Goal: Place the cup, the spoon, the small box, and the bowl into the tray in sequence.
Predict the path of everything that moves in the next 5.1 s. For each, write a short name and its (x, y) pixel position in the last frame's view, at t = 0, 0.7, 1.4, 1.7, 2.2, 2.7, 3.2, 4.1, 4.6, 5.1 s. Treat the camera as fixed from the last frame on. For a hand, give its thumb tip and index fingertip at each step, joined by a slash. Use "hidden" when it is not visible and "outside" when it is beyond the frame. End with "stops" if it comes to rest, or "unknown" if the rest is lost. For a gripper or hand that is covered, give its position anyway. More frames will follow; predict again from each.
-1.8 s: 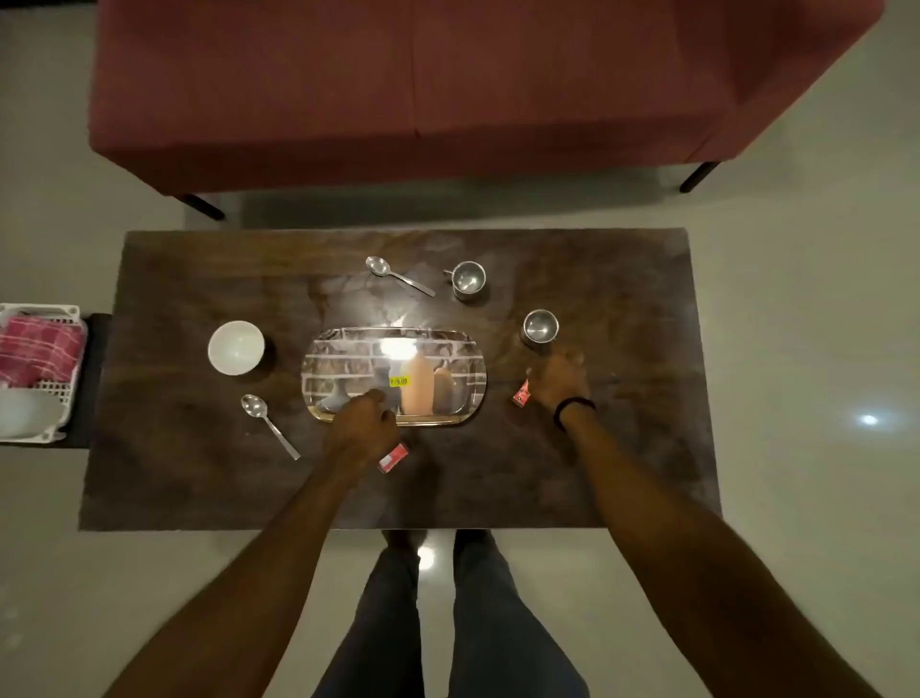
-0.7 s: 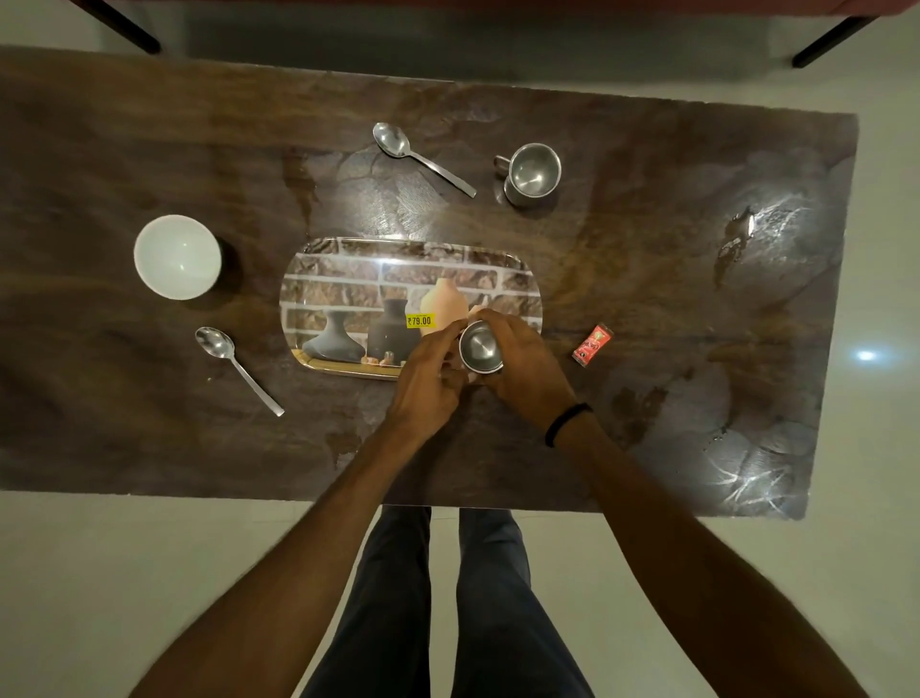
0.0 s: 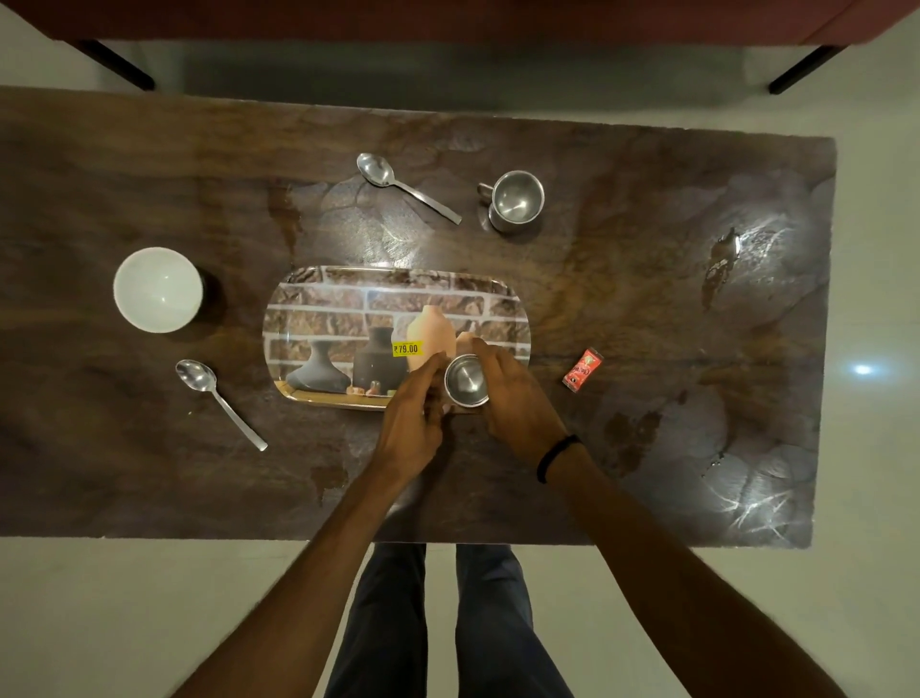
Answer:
small steel cup: (516, 199) (502, 204) (473, 319) (472, 318) (479, 323) stops
steel spoon: (405, 187) (405, 187) (405, 187) (405, 187) (405, 187) (405, 187) (405, 187) (397, 192) (405, 330) (425, 333)
left hand: (446, 403)/(441, 353) (385, 330)/(383, 291) (460, 346)/(449, 292) (449, 344)/(455, 300) (456, 344)/(458, 301) (445, 359)/(451, 361) (447, 364)/(455, 370) (314, 276)/(320, 275) (329, 286)/(335, 278) (420, 307)/(422, 298)
right hand: (480, 403)/(473, 339) (513, 235)/(485, 190) (454, 293)/(498, 296) (495, 315)/(494, 318) (499, 313)/(497, 318) (524, 363)/(513, 362) (519, 371)/(511, 376) (414, 213)/(422, 222) (393, 354)/(393, 367) (417, 370)/(417, 368)

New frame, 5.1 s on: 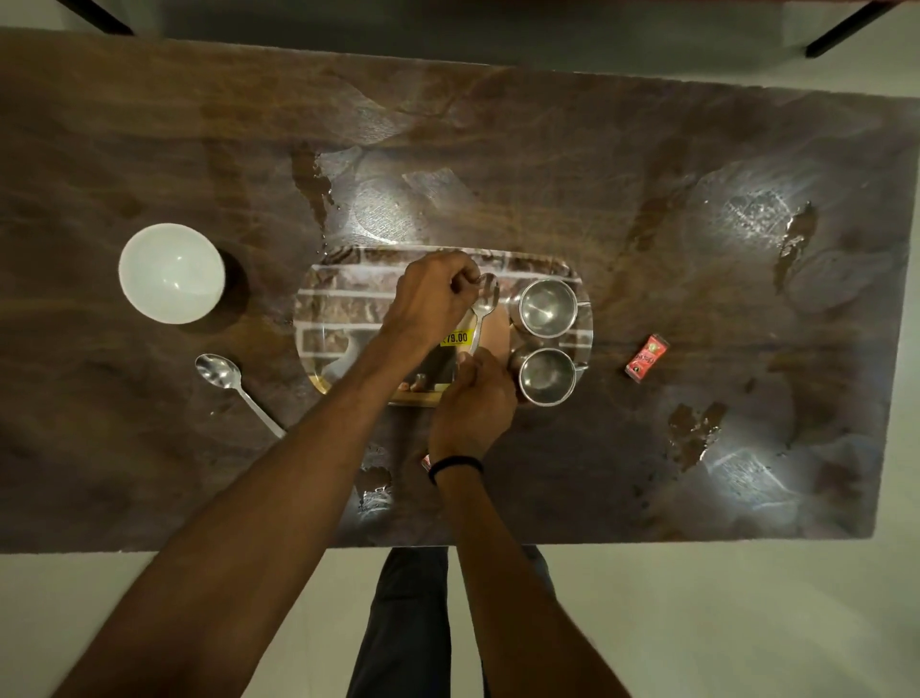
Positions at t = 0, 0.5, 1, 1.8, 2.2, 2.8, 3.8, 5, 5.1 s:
steel spoon: (246, 397) (246, 397) (246, 397) (257, 400) (403, 327) (407, 315) stops
small red box with white patch: (427, 462) (427, 462) (427, 462) (427, 462) (427, 462) (427, 462) (445, 459) (443, 378) (443, 378)
left hand: (473, 289)/(474, 280) (472, 275)/(474, 258) (404, 293)/(406, 277) (211, 368)/(211, 369) (378, 287)/(386, 290) (390, 277)/(395, 279) (443, 481)/(429, 450) (386, 417)/(379, 398) (384, 408)/(367, 381)
right hand: (469, 360)/(468, 358) (463, 371)/(473, 348) (426, 401)/(430, 377) (262, 439)/(281, 447) (402, 373)/(406, 388) (399, 359)/(410, 363) (452, 469)/(447, 445) (507, 413)/(502, 401) (583, 403)/(572, 392)

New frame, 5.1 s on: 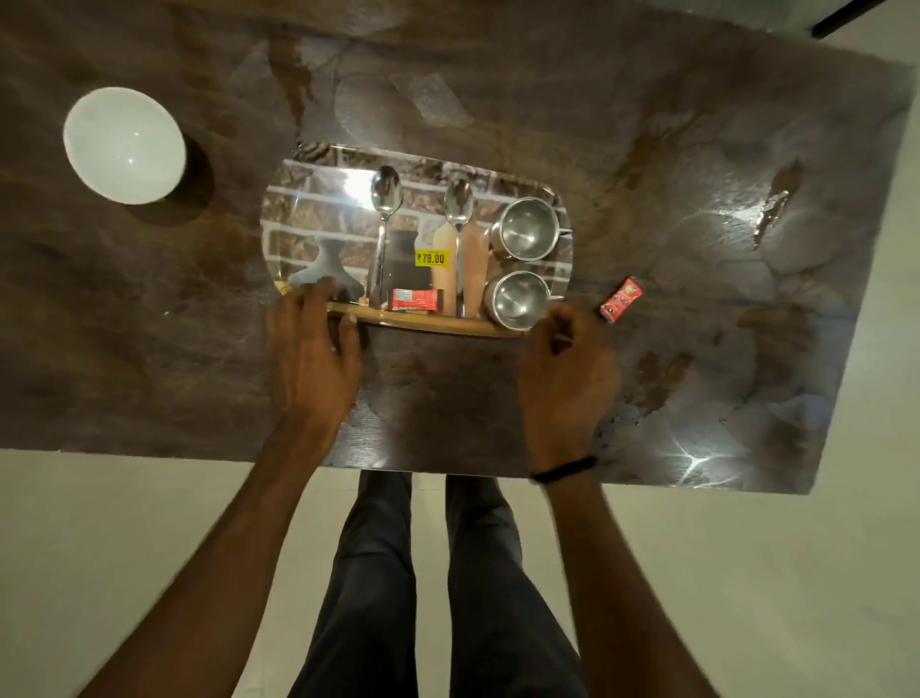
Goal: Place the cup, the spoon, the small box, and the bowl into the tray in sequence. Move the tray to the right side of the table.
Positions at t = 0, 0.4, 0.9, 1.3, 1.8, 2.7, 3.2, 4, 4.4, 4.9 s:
small red box: (620, 299) (618, 283) (469, 241) (417, 235) (414, 235) (432, 241) stops
white bowl: (125, 145) (125, 145) (125, 145) (125, 145) (125, 145) (133, 148) (337, 239) (628, 414) stops
printed serving tray: (417, 240) (417, 240) (417, 240) (417, 240) (417, 240) (417, 240) (417, 240) (417, 240) (417, 240) (438, 263)
left hand: (350, 317)/(333, 287) (330, 288)/(295, 238) (323, 281)/(300, 230) (317, 282)/(298, 236) (315, 283)/(299, 242) (21, 127)/(89, 152) (200, 182)/(281, 211) (211, 174)/(269, 220) (233, 140)/(289, 195) (259, 140)/(310, 204)
right hand: (553, 320)/(543, 309) (600, 281)/(628, 294) (473, 255)/(464, 229) (453, 243)/(430, 225) (447, 243)/(424, 223) (171, 185)/(167, 146) (341, 268)/(344, 225) (480, 253)/(472, 259) (587, 254)/(582, 257) (581, 278)/(578, 272)

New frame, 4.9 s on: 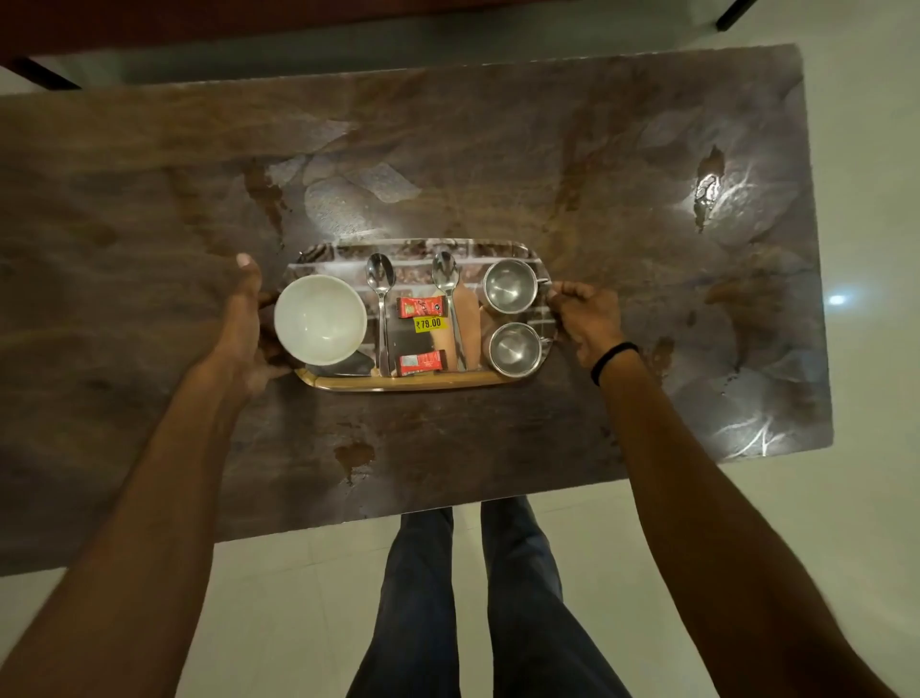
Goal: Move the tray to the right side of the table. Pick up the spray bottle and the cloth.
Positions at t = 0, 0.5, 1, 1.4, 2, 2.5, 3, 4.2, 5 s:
printed serving tray: (418, 315) (554, 352) (713, 404) (725, 395) (690, 390) stops
left hand: (248, 258)/(300, 294) (428, 271)/(465, 311) (614, 358)/(633, 385) (647, 359)/(645, 380) (636, 374)/(609, 390) (575, 430)/(506, 400) outside outside outside
right hand: (548, 296)/(543, 293) (694, 363)/(687, 354) (844, 401)/(845, 387) (860, 382)/(858, 371) (918, 384)/(904, 372) (696, 396)/(686, 392) (78, 606)/(111, 515) outside outside

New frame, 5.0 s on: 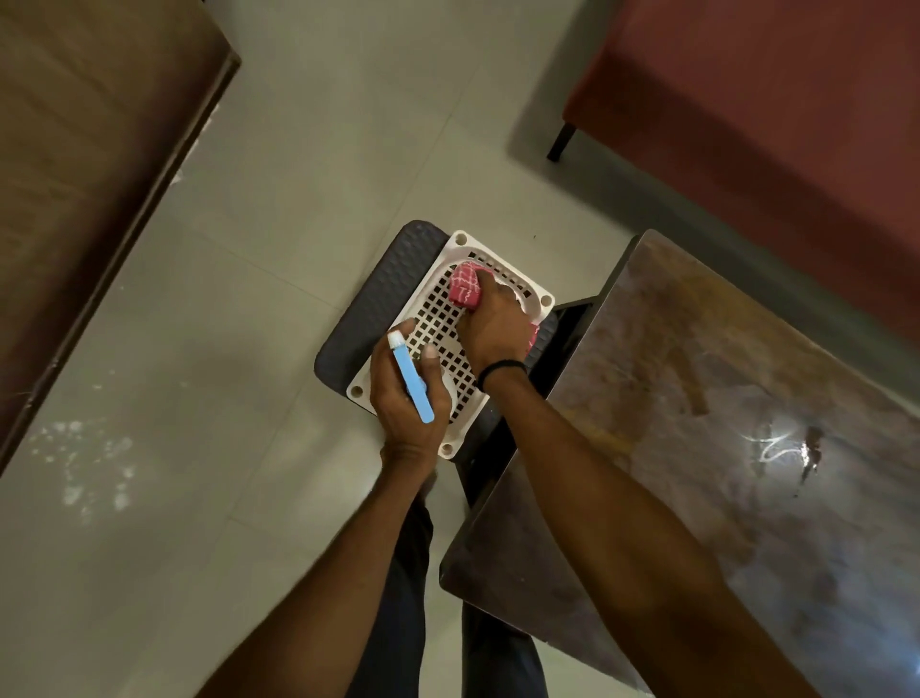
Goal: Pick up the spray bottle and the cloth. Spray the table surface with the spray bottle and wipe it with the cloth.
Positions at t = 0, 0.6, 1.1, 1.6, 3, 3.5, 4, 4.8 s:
spray bottle with blue trigger: (420, 386) (536, 470) (621, 501) (589, 525) (645, 521) (680, 540) (660, 556) (581, 583)
red checked cloth: (479, 295) (669, 411) (750, 481) (746, 386) hidden (809, 495) (773, 524) (652, 616)
left hand: (430, 346)/(405, 331) (604, 400)/(587, 394) (692, 423)/(685, 453) (646, 445)/(628, 453) (716, 458)/(698, 460) (740, 475)/(747, 488) (741, 498)/(720, 495) (666, 535)/(644, 527)
right hand: (474, 310)/(478, 272) (675, 397)/(674, 394) (761, 467)/(756, 467) (738, 402)/(758, 381) unknown

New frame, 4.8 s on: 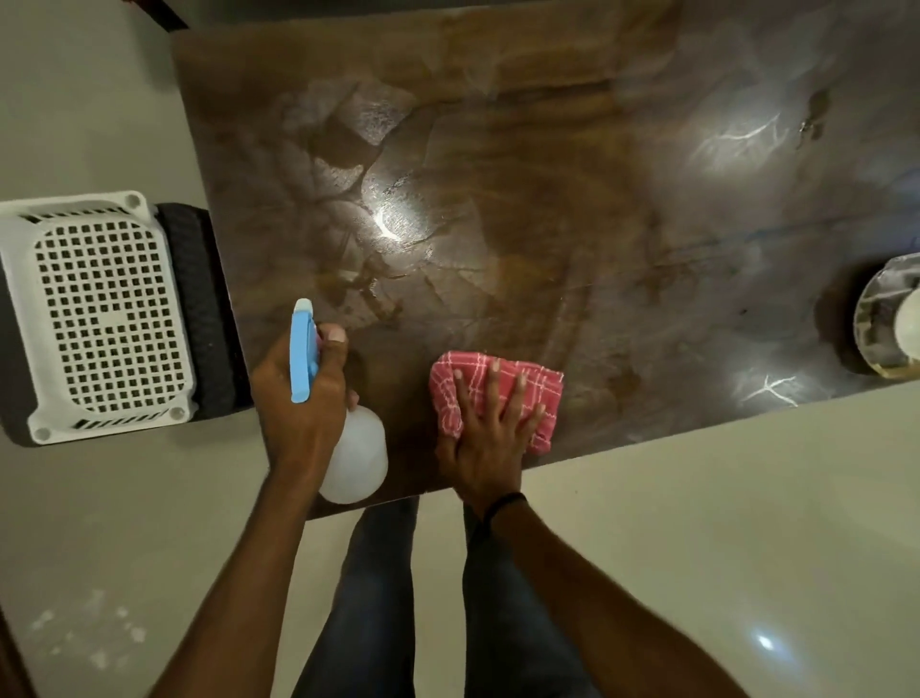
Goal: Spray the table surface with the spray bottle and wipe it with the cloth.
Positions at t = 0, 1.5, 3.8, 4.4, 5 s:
spray bottle with blue trigger: (342, 432) (343, 449) (196, 379) (219, 421) (264, 506)
red checked cloth: (496, 399) (505, 336) (242, 115) (240, 106) (306, 146)
left hand: (336, 330)/(325, 338) (330, 355)/(325, 369) (157, 289)/(203, 304) (187, 337)/(227, 348) (257, 409)/(260, 421)
right hand: (442, 428)/(461, 376) (466, 335)/(482, 315) (185, 147)/(191, 84) (191, 145)/(190, 85) (252, 165)/(283, 122)

